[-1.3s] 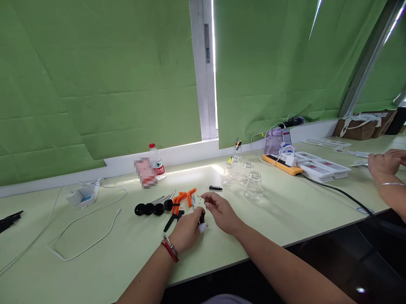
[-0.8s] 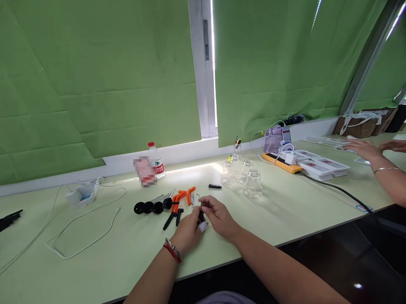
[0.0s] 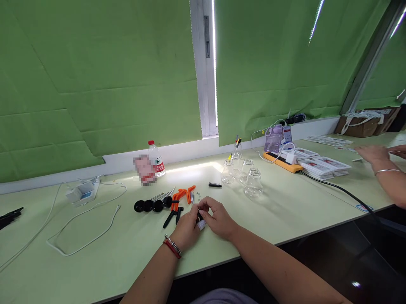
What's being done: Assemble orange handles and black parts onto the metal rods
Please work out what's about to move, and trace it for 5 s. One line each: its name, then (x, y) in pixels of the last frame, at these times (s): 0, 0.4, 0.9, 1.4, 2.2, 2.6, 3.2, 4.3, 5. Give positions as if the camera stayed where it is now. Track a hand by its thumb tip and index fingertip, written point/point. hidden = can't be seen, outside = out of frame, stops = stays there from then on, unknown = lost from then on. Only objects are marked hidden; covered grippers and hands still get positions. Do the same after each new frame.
black plastic lever: (199, 216) (200, 215) (205, 216) (199, 216) (183, 211) stops
black plastic lever: (215, 185) (215, 185) (215, 185) (215, 185) (214, 185) (214, 186) (210, 193) (193, 215) (194, 215)
left hand: (202, 222)/(204, 210) (201, 223)/(204, 211) (182, 213)/(185, 206) (177, 216)/(179, 211) (180, 213)/(180, 207) (181, 218)/(183, 213) (181, 213)/(183, 210) (200, 216)/(199, 218) (201, 219)/(199, 219)
right hand: (203, 213)/(199, 211) (203, 217)/(200, 215) (203, 210)/(202, 205) (197, 218)/(198, 215) (211, 191)/(208, 188) (219, 190)/(215, 187) (216, 196)/(214, 194) (215, 197)/(211, 196) (207, 201)/(199, 201)

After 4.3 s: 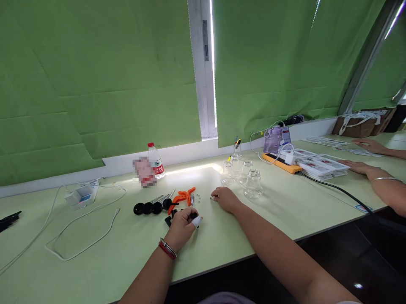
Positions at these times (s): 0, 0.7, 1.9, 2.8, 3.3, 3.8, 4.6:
right hand: (215, 199)/(211, 198) (208, 203)/(199, 203) (210, 205)/(206, 205) (210, 205)/(204, 205) (210, 205)/(204, 204) (210, 204)/(205, 203) (207, 207)/(205, 207)

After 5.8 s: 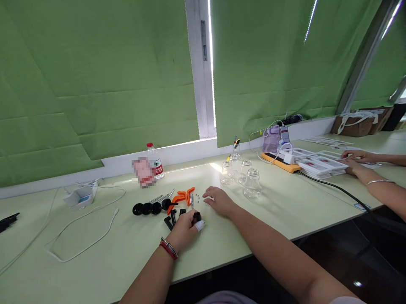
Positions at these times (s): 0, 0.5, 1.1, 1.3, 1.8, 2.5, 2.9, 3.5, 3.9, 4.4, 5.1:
right hand: (205, 200)/(201, 199) (202, 200)/(196, 196) (198, 216)/(195, 211) (202, 217)/(198, 213) (216, 202)/(218, 204) (231, 194)/(230, 200) (231, 195)/(231, 202) (231, 196)/(230, 202) stops

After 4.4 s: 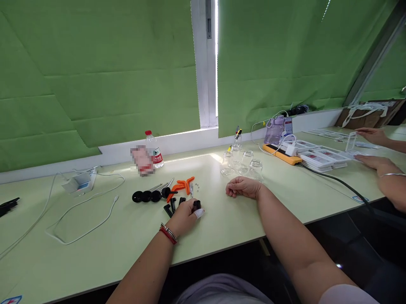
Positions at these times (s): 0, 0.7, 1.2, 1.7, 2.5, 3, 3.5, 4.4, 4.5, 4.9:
black plastic lever: (182, 200) (182, 200) (182, 200) (182, 200) (182, 200) (182, 200) (182, 200) (182, 203) (183, 204) (193, 205)
black plastic lever: (197, 205) (196, 206) (196, 206) (196, 206) (196, 207) (196, 208) (197, 205) (206, 206) stops
left hand: (203, 210)/(198, 213) (202, 212)/(197, 214) (202, 213)/(197, 214) (202, 213)/(197, 214) (203, 213)/(195, 215) (202, 213)/(194, 215) (200, 211)/(194, 215) (182, 211)/(187, 200) (184, 211)/(189, 200) (196, 215)/(200, 202)
right hand: (229, 186)/(228, 193) (228, 187)/(228, 193) (227, 187)/(228, 193) (227, 187)/(227, 193) (226, 188)/(228, 194) (225, 188)/(227, 194) (202, 208)/(197, 201) (203, 199)/(202, 197) stops

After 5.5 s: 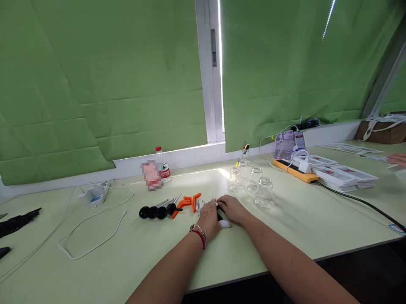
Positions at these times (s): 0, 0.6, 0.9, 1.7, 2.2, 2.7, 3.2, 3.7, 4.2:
black plastic lever: (221, 214) (210, 212) (210, 214) (214, 211) (214, 211) (215, 209) hidden hidden hidden
black cap with metal rod: (171, 209) (171, 209) (172, 207) (171, 206) (170, 205) (169, 196) (166, 196) (166, 196) (169, 198)
left hand: (228, 223)/(218, 201) (209, 217)/(205, 197) (169, 205)/(168, 202) (167, 207)/(167, 210) (165, 209)/(166, 209) (166, 199)/(167, 197) (166, 199)/(164, 194) (166, 198)/(164, 193) (167, 197)/(169, 194)
right hand: (219, 202)/(217, 206) (209, 213)/(210, 203) (207, 219)/(207, 205) (219, 214)/(215, 200) (219, 213)/(216, 201) (219, 211)/(214, 206) (198, 203)/(198, 206) (194, 200)/(196, 202) (197, 195)/(197, 198)

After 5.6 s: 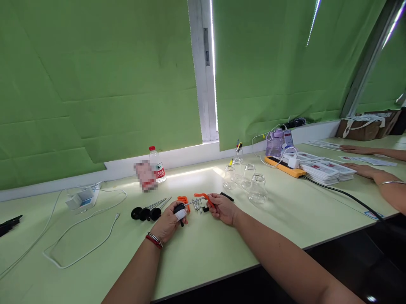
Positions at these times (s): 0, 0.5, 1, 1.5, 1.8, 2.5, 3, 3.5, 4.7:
black cap with metal rod: (180, 210) (182, 210) (185, 212) (187, 214) (190, 215) (185, 212) (178, 208) (179, 210) (188, 213)
orange handle: (203, 198) (198, 202) (197, 205) (195, 208) (192, 209) (192, 206) (187, 203) (187, 204) (193, 207)
small metal pin: hidden hidden hidden hidden hidden hidden hidden (197, 213) (189, 200)
left hand: (188, 211)/(185, 205) (190, 213)/(187, 205) (193, 214)/(191, 204) (195, 217)/(193, 207) (198, 220)/(196, 207) (183, 201)/(188, 203) (176, 198)/(180, 202) (177, 199)/(182, 203) (186, 202)/(191, 207)
right hand: (207, 196)/(209, 199) (205, 203)/(205, 203) (204, 208)/(203, 206) (203, 209)/(201, 207) (201, 211)/(199, 210) (202, 215)/(200, 205) (203, 213)/(203, 218) (200, 226)/(200, 229) (191, 195)/(189, 193)

